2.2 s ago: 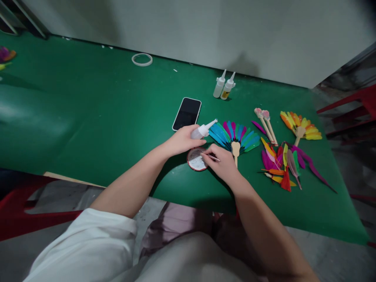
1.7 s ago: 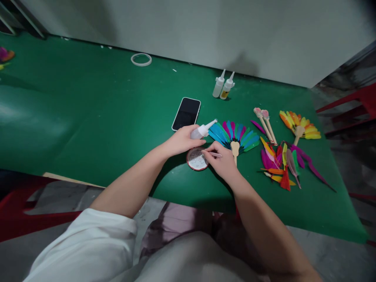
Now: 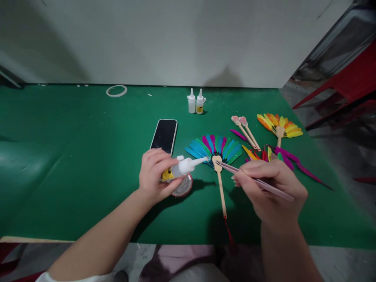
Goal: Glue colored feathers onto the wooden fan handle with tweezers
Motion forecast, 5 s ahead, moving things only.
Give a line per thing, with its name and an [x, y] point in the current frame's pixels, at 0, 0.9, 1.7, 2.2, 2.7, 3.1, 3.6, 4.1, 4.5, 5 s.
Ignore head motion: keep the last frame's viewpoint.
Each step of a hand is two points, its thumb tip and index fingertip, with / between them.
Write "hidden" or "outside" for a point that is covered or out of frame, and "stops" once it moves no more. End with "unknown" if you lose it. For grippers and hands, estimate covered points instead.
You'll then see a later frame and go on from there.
left hand: [183, 173]/[179, 162] [183, 174]/[179, 167] [179, 171]/[178, 166] [179, 173]/[178, 167] stops
right hand: [236, 175]/[244, 177] [234, 179]/[241, 181] [234, 183]/[242, 184] [235, 180]/[242, 181] [237, 180]/[244, 182] [236, 181]/[245, 182] [235, 185]/[242, 184] [235, 185]/[242, 185] [236, 182]/[244, 182] [236, 182]/[243, 183]

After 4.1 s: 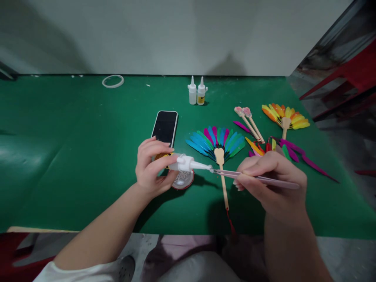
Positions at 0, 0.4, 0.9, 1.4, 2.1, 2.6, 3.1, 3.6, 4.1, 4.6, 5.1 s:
white glue bottle with yellow label: [180, 163] [179, 163] [179, 164] [179, 164] [178, 164] [178, 165] [179, 165] [179, 164] [180, 166] [174, 155] [171, 151]
pink tweezers: [258, 179] [258, 178] [258, 177] [258, 177] [256, 178] [259, 178] [253, 184] [253, 185] [252, 183] [270, 172] [264, 147]
left hand: [181, 163]/[176, 160] [180, 162]/[176, 161] [180, 162]/[176, 162] [181, 162]/[175, 162] [180, 162]/[174, 162] [180, 163]/[172, 163] [182, 163]/[172, 163] [183, 163]/[174, 162] [183, 164]/[174, 163] [180, 159]/[173, 149] [177, 155]/[171, 145]
right hand: [238, 178]/[246, 178] [240, 175]/[249, 175] [240, 175]/[248, 176] [239, 174]/[248, 176] [238, 176]/[246, 177] [239, 176]/[249, 176] [235, 187]/[243, 183] [235, 186]/[242, 184] [235, 186]/[242, 182] [250, 168]/[261, 169] [251, 142]/[257, 146]

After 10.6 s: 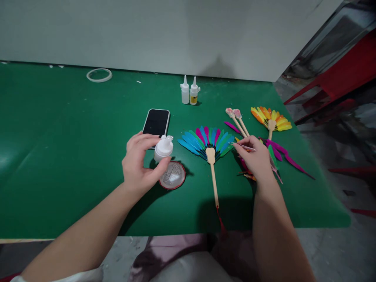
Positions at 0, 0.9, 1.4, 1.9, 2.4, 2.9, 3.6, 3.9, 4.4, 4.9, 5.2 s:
white glue bottle with yellow label: [163, 149] [164, 148] [194, 111] [192, 115] stops
pink tweezers: [243, 146] [243, 146] [242, 147] [242, 147] [242, 147] [242, 147] [242, 147] [242, 147] [249, 147] [254, 144] [260, 143]
left hand: [168, 156]/[163, 144] [169, 155]/[164, 143] [198, 115]/[191, 109] [199, 122]/[185, 101] [223, 140]/[224, 139] [221, 140]/[225, 141] [222, 143]/[226, 144] [221, 143]/[226, 144] [221, 143]/[226, 143] [220, 135]/[222, 138] [234, 139]/[232, 133]
right hand: [234, 144]/[239, 146] [234, 144]/[238, 147] [234, 145]/[236, 146] [234, 146]/[235, 146] [233, 146]/[236, 146] [234, 146]/[236, 145] [233, 146]/[235, 146] [234, 146]/[236, 145] [238, 145]/[240, 145] [245, 141]/[248, 142] [251, 138]/[253, 139]

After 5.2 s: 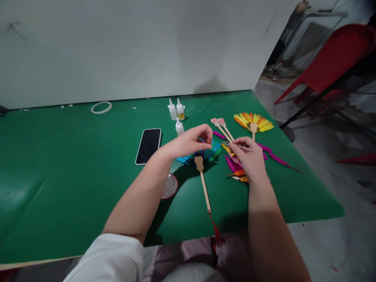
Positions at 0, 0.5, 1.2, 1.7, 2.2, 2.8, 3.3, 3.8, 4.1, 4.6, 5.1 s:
white glue bottle with yellow label: [179, 128] [179, 128] [179, 128] [179, 128] [179, 128] [179, 128] [179, 128] [179, 128] [179, 128] [192, 140] [188, 147]
pink tweezers: [239, 146] [239, 148] [227, 152] [236, 150] [243, 153] [242, 153] [242, 154] [233, 146] [226, 140] [216, 131] [216, 139]
left hand: [212, 147]/[210, 141] [203, 158]/[190, 153] [168, 153]/[171, 152] [158, 149]/[161, 147] [156, 147]/[160, 145] [159, 150]/[161, 148] [169, 156]/[165, 157] [172, 157]/[167, 159] [169, 157]/[174, 156] [170, 159]/[175, 159] [169, 155]/[170, 143]
right hand: [229, 143]/[233, 144] [230, 143]/[232, 141] [217, 149]/[220, 147] [225, 147]/[228, 145] [233, 141]/[231, 149] [230, 141]/[233, 151] [234, 137]/[235, 157] [180, 129]/[191, 108] [176, 133]/[187, 107] [192, 138]/[212, 104] unknown

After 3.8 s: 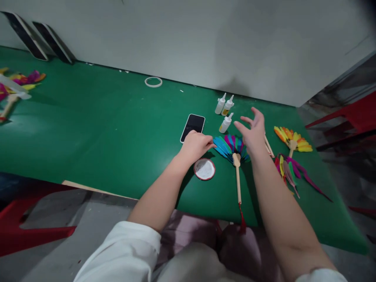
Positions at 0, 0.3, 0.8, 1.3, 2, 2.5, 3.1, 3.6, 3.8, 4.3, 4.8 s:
white glue bottle with yellow label: [226, 125] [226, 125] [249, 137] [243, 141] [235, 148] [220, 140] [221, 140] [221, 142] stops
pink tweezers: [286, 153] [282, 147] [277, 136] [277, 143] [276, 153] [277, 162] [263, 160] [265, 156] [265, 156] [263, 156] [262, 157]
left hand: [216, 146]/[208, 146] [211, 145]/[213, 146] [213, 147]/[215, 148] [218, 143]/[219, 133] [237, 161]/[237, 142] [234, 154]/[227, 144] [235, 153]/[228, 147] [236, 155]/[228, 148] [236, 156]/[229, 149] stops
right hand: [235, 123]/[250, 108] [221, 125]/[239, 106] [250, 135]/[280, 110] unknown

